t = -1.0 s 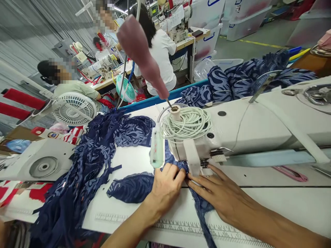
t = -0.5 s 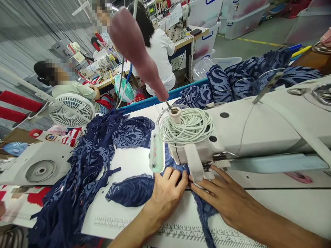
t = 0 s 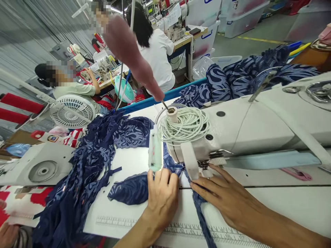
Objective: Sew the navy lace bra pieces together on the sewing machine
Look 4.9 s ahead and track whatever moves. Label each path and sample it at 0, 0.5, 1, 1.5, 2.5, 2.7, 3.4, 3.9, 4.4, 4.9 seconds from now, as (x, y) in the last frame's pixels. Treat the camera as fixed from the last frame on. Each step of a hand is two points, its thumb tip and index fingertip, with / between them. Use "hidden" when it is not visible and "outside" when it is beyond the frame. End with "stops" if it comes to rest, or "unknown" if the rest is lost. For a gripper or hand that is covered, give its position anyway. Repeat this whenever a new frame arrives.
navy lace bra piece: (140, 188) (143, 188) (144, 188) (143, 187) (146, 185) (145, 182) (149, 181) (149, 184) (148, 181) (146, 177)
left hand: (171, 178)/(176, 176) (181, 178)/(185, 174) (179, 177)/(189, 172) (181, 176)/(188, 170) (179, 177)/(190, 171) (177, 172)/(186, 168) (180, 175)/(187, 170) (180, 176)/(188, 168) (182, 173)/(187, 166) (180, 178)/(184, 175)
right hand: (215, 196)/(191, 186) (209, 197)/(189, 185) (210, 197)/(190, 186) (214, 196)/(190, 184) (212, 196)/(190, 186) (210, 191)/(188, 182) (205, 200)/(189, 189) (200, 203)/(190, 186) (198, 201)/(189, 182) (196, 202)/(189, 184)

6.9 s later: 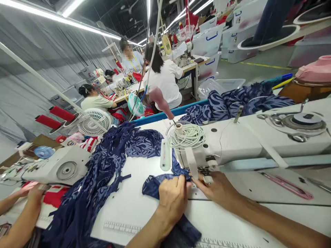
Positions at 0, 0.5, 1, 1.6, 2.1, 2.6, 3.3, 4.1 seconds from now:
navy lace bra piece: (155, 186) (155, 179) stops
left hand: (188, 182)/(185, 186) (185, 178)/(189, 177) (185, 183)/(190, 180) (184, 177)/(189, 180) (183, 182)/(191, 180) (184, 182)/(192, 181) (184, 181)/(193, 179) (188, 178)/(190, 179)
right hand: (195, 175)/(194, 179) (208, 178)/(198, 184) (203, 187)/(194, 188) (198, 188)/(191, 178) (203, 189)/(193, 186) (204, 190)/(193, 186) (208, 192)/(195, 187) (203, 188)/(194, 186)

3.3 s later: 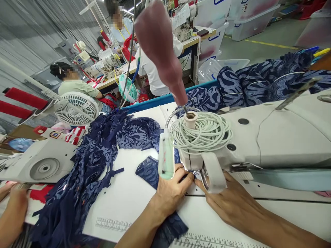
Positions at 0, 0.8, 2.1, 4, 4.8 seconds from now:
left hand: (184, 178)/(194, 175) (188, 173)/(190, 174) (189, 174)/(191, 175) (183, 185)/(192, 181) (181, 174)/(189, 168)

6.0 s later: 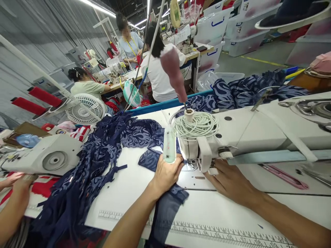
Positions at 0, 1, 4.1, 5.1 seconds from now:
navy lace bra piece: (153, 161) (164, 175) (165, 193) hidden
left hand: (182, 164)/(183, 166) (156, 180)/(155, 182) (201, 228)/(196, 206) unknown
right hand: (207, 170)/(209, 176) (192, 195)/(196, 201) (208, 237)/(192, 223) outside

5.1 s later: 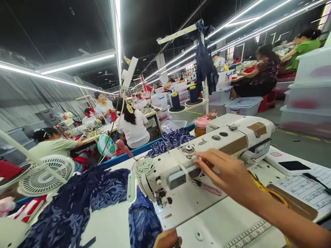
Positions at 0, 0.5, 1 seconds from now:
right hand: (196, 165)/(192, 160) (189, 154)/(189, 155) (197, 239)/(185, 231)

